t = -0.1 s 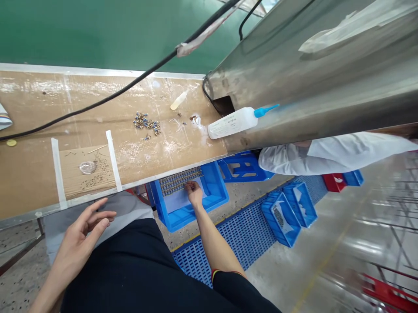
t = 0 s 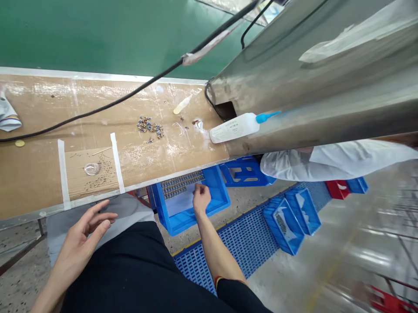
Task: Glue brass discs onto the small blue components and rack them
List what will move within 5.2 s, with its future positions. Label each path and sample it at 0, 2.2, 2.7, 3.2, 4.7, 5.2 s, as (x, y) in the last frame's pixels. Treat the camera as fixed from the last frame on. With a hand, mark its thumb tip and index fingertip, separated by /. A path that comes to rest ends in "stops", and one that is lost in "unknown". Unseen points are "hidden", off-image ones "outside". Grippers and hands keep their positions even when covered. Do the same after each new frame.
small blue and metal component: hidden (118, 164) (87, 177) (84, 177) (87, 177) (90, 175)
small brass disc: hidden hidden hidden (18, 264) (60, 236) (62, 230)
right hand: (199, 181)/(197, 186) (120, 163)/(119, 163) (93, 174)/(88, 176) (95, 175)/(83, 178) (96, 174)/(90, 177) (98, 173)/(91, 175)

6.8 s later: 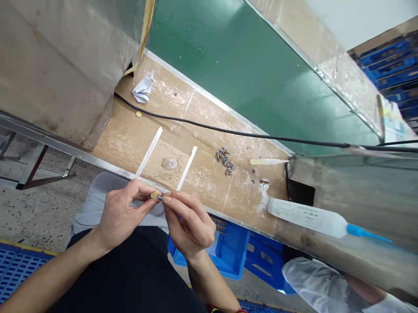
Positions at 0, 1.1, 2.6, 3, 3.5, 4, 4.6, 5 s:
small blue and metal component: (159, 197) (160, 198) (163, 200) (166, 205) (177, 208) hidden hidden hidden
small brass disc: (154, 195) (155, 197) (160, 194) (165, 196) (177, 199) hidden hidden hidden
left hand: (159, 195)/(155, 194) (159, 198)/(158, 196) (159, 199)/(166, 189) (162, 197)/(166, 196) (173, 200)/(174, 201) (190, 208)/(187, 204) (166, 205)/(158, 196) (162, 204)/(155, 197)

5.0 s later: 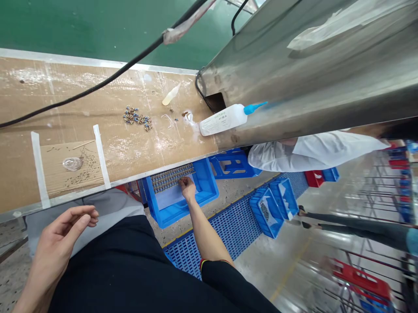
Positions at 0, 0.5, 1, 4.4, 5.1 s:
small blue and metal component: hidden hidden (142, 129) (60, 171) (60, 174)
small brass disc: hidden hidden hidden (17, 249) (26, 244)
left hand: (88, 215)/(90, 209) (83, 217)/(88, 211) outside (10, 254)/(18, 243) (24, 245)/(36, 234)
right hand: (179, 177)/(181, 177) (189, 167)/(186, 169) (140, 129)/(143, 133) (75, 166)/(61, 171) (72, 170)/(59, 174)

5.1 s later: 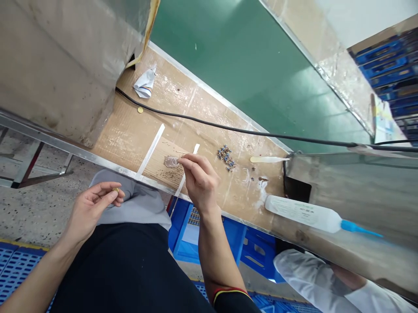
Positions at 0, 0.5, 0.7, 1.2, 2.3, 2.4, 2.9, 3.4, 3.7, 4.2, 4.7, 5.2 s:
small blue and metal component: (175, 161) (173, 162) (173, 162) (180, 162) (183, 162) (183, 163) (179, 163) (179, 164) (188, 163) (183, 178) (176, 182) (166, 188)
small brass disc: (116, 190) (116, 191) (116, 191) (115, 192) (116, 192) (116, 192) (116, 192) (118, 193) (128, 191) (138, 188) (149, 185) (151, 188)
left hand: (120, 191)/(119, 186) (120, 193)/(120, 185) (120, 194)/(120, 185) (120, 194)/(120, 187) (120, 194)/(120, 187) (120, 194)/(120, 187) (120, 194)/(120, 187) (123, 194)/(122, 187) (133, 194)/(132, 185) (145, 190)/(147, 190) (154, 187)/(155, 181) (156, 190)/(156, 182)
right hand: (186, 165)/(175, 161) (184, 167)/(173, 161) (184, 168)/(172, 161) (190, 165)/(182, 161) (192, 162)/(184, 160) (192, 163)/(185, 160) (189, 163)/(180, 162) (189, 164)/(179, 162) (197, 165)/(189, 161) (189, 180)/(186, 177) (183, 183)/(180, 182) (175, 187)/(171, 186)

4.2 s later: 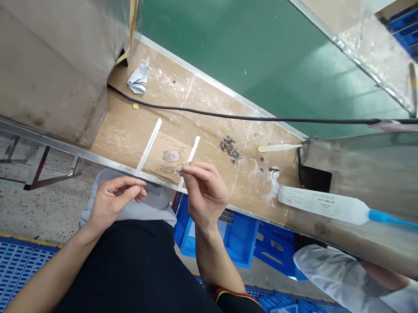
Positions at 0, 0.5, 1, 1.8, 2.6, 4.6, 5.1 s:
small blue and metal component: (180, 171) (171, 176) (161, 182) (156, 188) (154, 188) (157, 195) (159, 194)
small brass disc: (136, 184) (147, 180) (149, 183) (152, 188) (150, 190) hidden (157, 188)
left hand: (143, 186)/(145, 186) (151, 182)/(153, 176) (153, 185)/(154, 177) (156, 189)/(152, 187) (155, 189)/(151, 188) (150, 194)/(160, 189) (154, 190)/(159, 190)
right hand: (186, 173)/(182, 170) (179, 177)/(175, 175) (171, 181)/(166, 180) (165, 191)/(159, 189) (164, 192)/(157, 190) (155, 204)/(153, 203) (159, 207)/(159, 208)

